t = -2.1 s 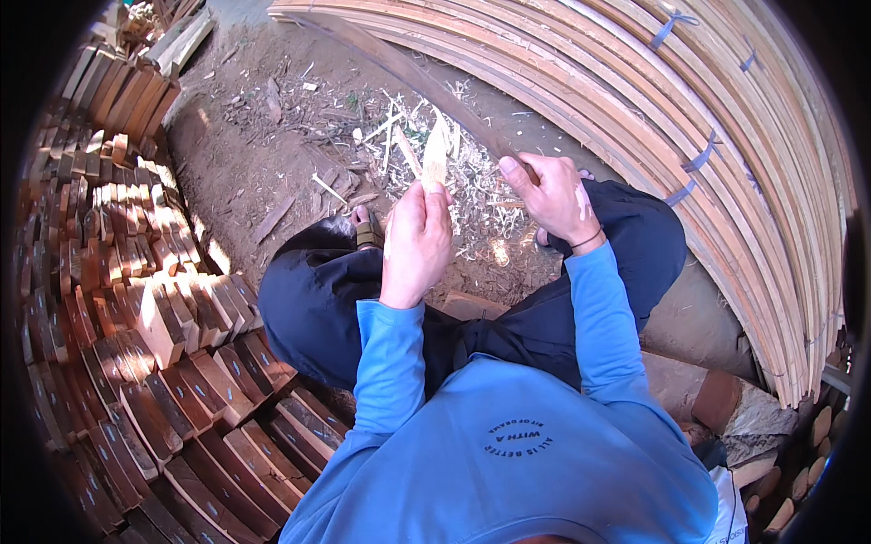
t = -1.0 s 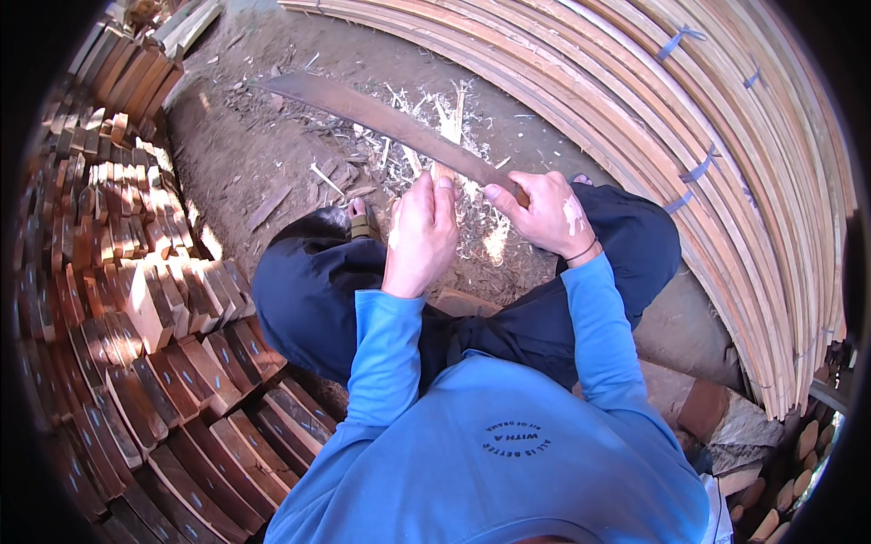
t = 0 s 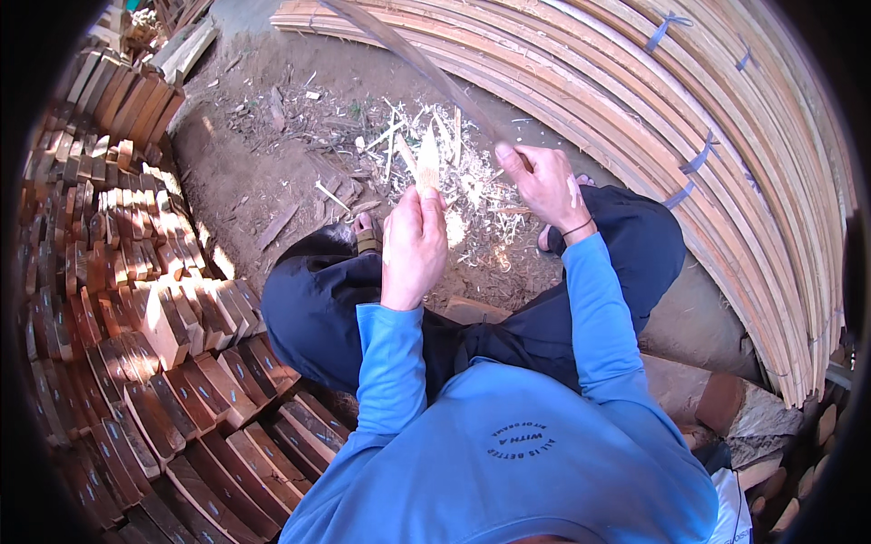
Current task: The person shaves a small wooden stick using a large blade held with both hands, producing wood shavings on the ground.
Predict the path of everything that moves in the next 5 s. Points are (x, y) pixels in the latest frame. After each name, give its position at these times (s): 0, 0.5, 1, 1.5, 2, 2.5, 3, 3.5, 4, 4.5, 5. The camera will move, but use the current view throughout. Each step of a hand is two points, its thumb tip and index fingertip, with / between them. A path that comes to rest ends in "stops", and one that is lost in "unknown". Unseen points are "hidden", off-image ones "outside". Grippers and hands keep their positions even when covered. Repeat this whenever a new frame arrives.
long rusty machete: (422, 65) (393, 139) (392, 112) (395, 139) (448, 66) (390, 140) (410, 112) (453, 73) (398, 155) (393, 159) (405, 129)
small pointed pale wooden stick: (427, 169) (428, 176) (433, 179) (429, 176) (434, 170) (434, 179) (438, 176) (446, 175) (438, 185) (427, 187) (441, 180)
left hand: (430, 190)/(438, 208) (430, 193)/(437, 207) (434, 198)/(441, 216) (429, 193)/(438, 210) (438, 198)/(445, 216) (439, 193)/(440, 206) (442, 196)/(440, 212) (449, 204)/(447, 213) (439, 195)/(442, 210) (435, 196)/(433, 208) (444, 196)/(446, 213)
right hand: (493, 150)/(515, 174) (477, 199)/(509, 205) (463, 159)/(490, 168) (484, 200)/(508, 208) (491, 137)/(515, 163) (477, 203)/(510, 210) (492, 189)/(516, 204) (500, 149)/(525, 178) (487, 221)/(518, 230) (474, 210)/(510, 218) (493, 198)/(520, 213)

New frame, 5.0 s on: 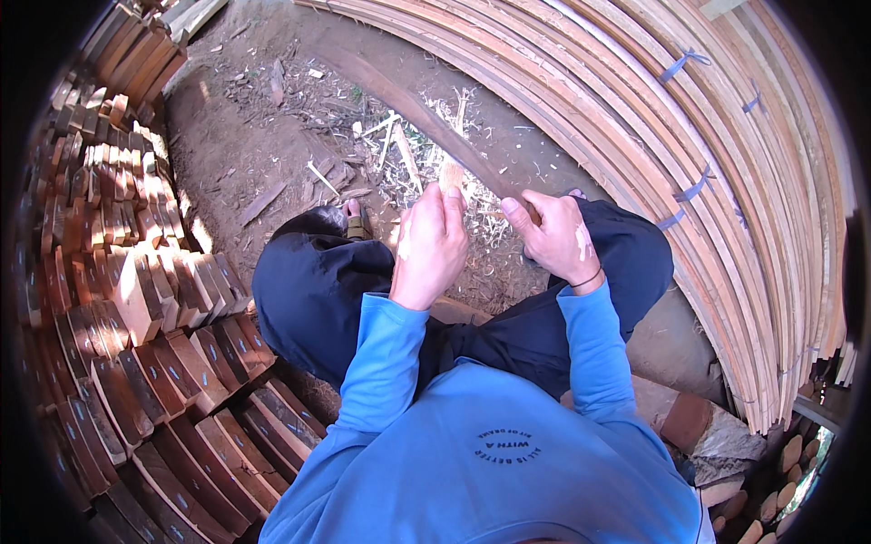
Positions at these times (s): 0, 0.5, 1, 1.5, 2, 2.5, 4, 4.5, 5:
long rusty machete: (422, 117) (451, 75) (427, 126) (432, 113) (436, 88) (435, 134) (414, 131) (466, 84) (425, 121)
left hand: (452, 191)/(450, 209) (458, 197)/(457, 216) (458, 194)/(457, 213) (462, 195)/(462, 215) (460, 199)/(460, 219) (454, 192)/(456, 213) (446, 192)/(447, 208) (461, 190)/(467, 215) (454, 186)/(456, 207)
right hand: (502, 200)/(523, 218) (500, 160)/(524, 185) (494, 204)/(521, 221) (503, 197)/(526, 216) (505, 175)/(530, 199) (507, 218)/(530, 236) (486, 207)/(516, 223) (520, 181)/(535, 210) (492, 197)/(522, 212)

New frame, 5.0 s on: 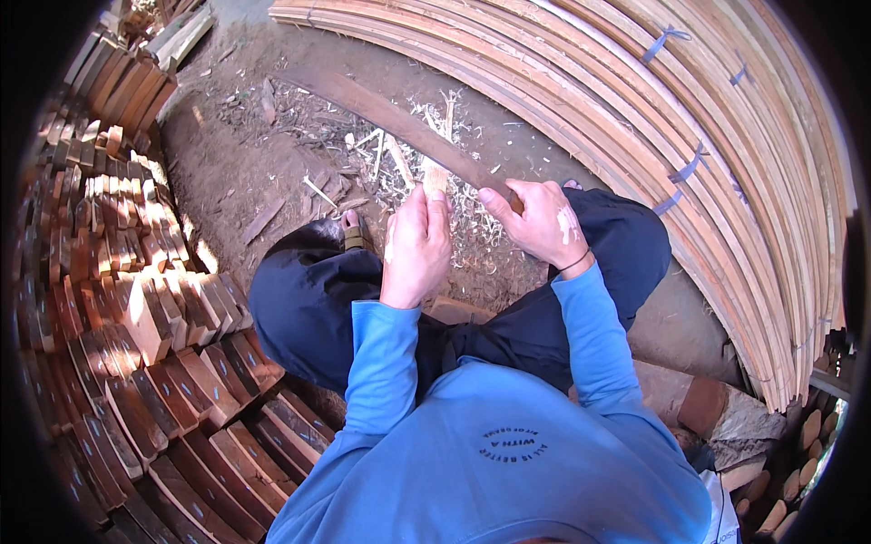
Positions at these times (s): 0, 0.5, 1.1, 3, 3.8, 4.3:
long rusty machete: (406, 128) (446, 62) (480, 66) (463, 95) (418, 162) (443, 108)
small pointed pale wooden stick: (435, 177) (433, 169) (443, 169) (412, 160) (405, 174) (411, 160)
left hand: (439, 189)/(444, 209) (433, 194)/(442, 213) (443, 197)/(449, 213) (413, 179)/(415, 190) (411, 181)/(410, 184) (412, 184)/(405, 179)
right hand: (478, 196)/(511, 208) (491, 140)/(512, 170) (511, 137)/(530, 174) (522, 171)/(541, 208) (502, 230)/(533, 237) (514, 191)/(536, 215)

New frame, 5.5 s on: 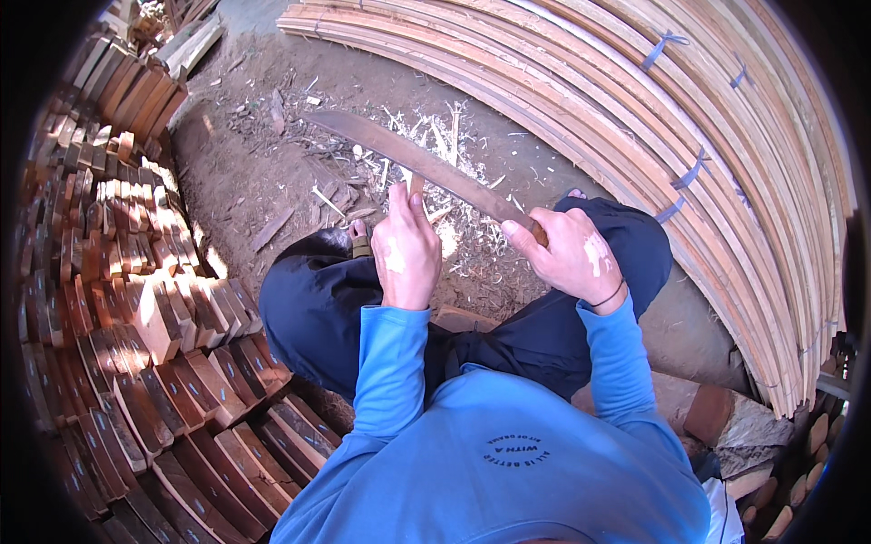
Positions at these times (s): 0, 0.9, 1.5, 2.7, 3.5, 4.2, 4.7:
long rusty machete: (429, 166) (457, 115) (417, 164) (447, 98) (461, 95) (436, 143) (423, 156)
small pointed pale wooden stick: (415, 181) (420, 169) (423, 184) (446, 178) (463, 175) (427, 179) (420, 179)
left hand: (415, 196)/(406, 191) (419, 187)/(420, 201) (427, 193)/(431, 222) (437, 193)/(442, 224) (445, 193)/(448, 231) (423, 191)/(429, 226) (413, 185)/(421, 221)
right hand: (505, 227)/(539, 239) (522, 204)/(541, 223) (511, 225)/(533, 234) (507, 177)/(530, 199) (526, 177)/(547, 205) (521, 215)/(536, 232) (525, 231)/(536, 244)

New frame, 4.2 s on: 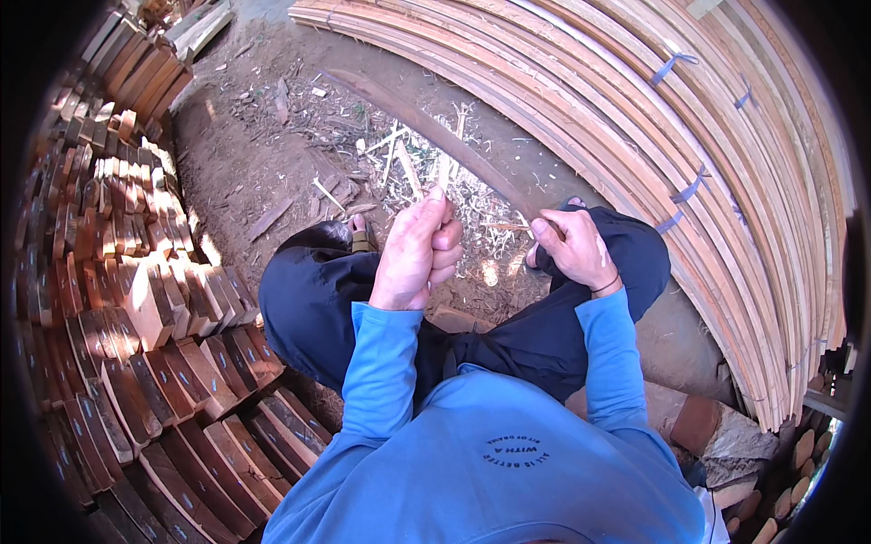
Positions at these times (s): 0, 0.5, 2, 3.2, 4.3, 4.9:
long rusty machete: (449, 143) (435, 155) (417, 161) (443, 153) (433, 168) (440, 171)
small pointed pale wooden stick: (442, 177) (435, 176) (412, 178) (418, 176) (422, 182) (422, 181)
left hand: (437, 189)/(440, 224) (428, 182)/(433, 218) (416, 187)/(416, 201) (416, 193)/(411, 200) (422, 196)/(414, 199) (423, 194)/(416, 197)
right hand: (529, 220)/(541, 238) (532, 235)/(540, 249) (493, 219)/(519, 224) (517, 225)/(540, 246) (504, 226)/(537, 247) (514, 230)/(544, 256)

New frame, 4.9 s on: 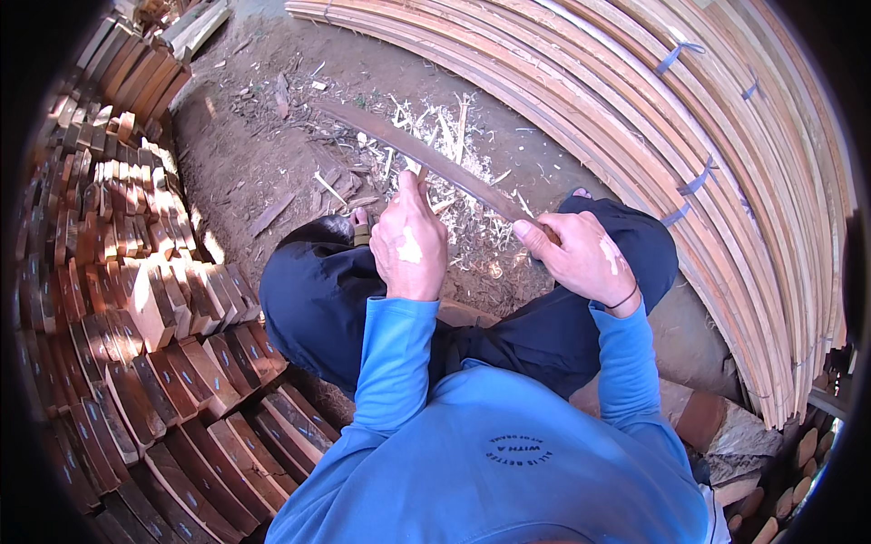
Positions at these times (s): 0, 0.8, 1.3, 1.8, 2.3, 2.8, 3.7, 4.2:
long rusty machete: (438, 163) (460, 96) (440, 143) (449, 103) (450, 147) (475, 101) (418, 146) (442, 136)
right hand: (515, 224)/(547, 250) (500, 152)/(529, 179) (501, 205)/(538, 228) (490, 156)/(520, 182) (513, 218)/(547, 238) (516, 171)/(544, 199) (488, 202)/(524, 216) (515, 215)/(540, 233)

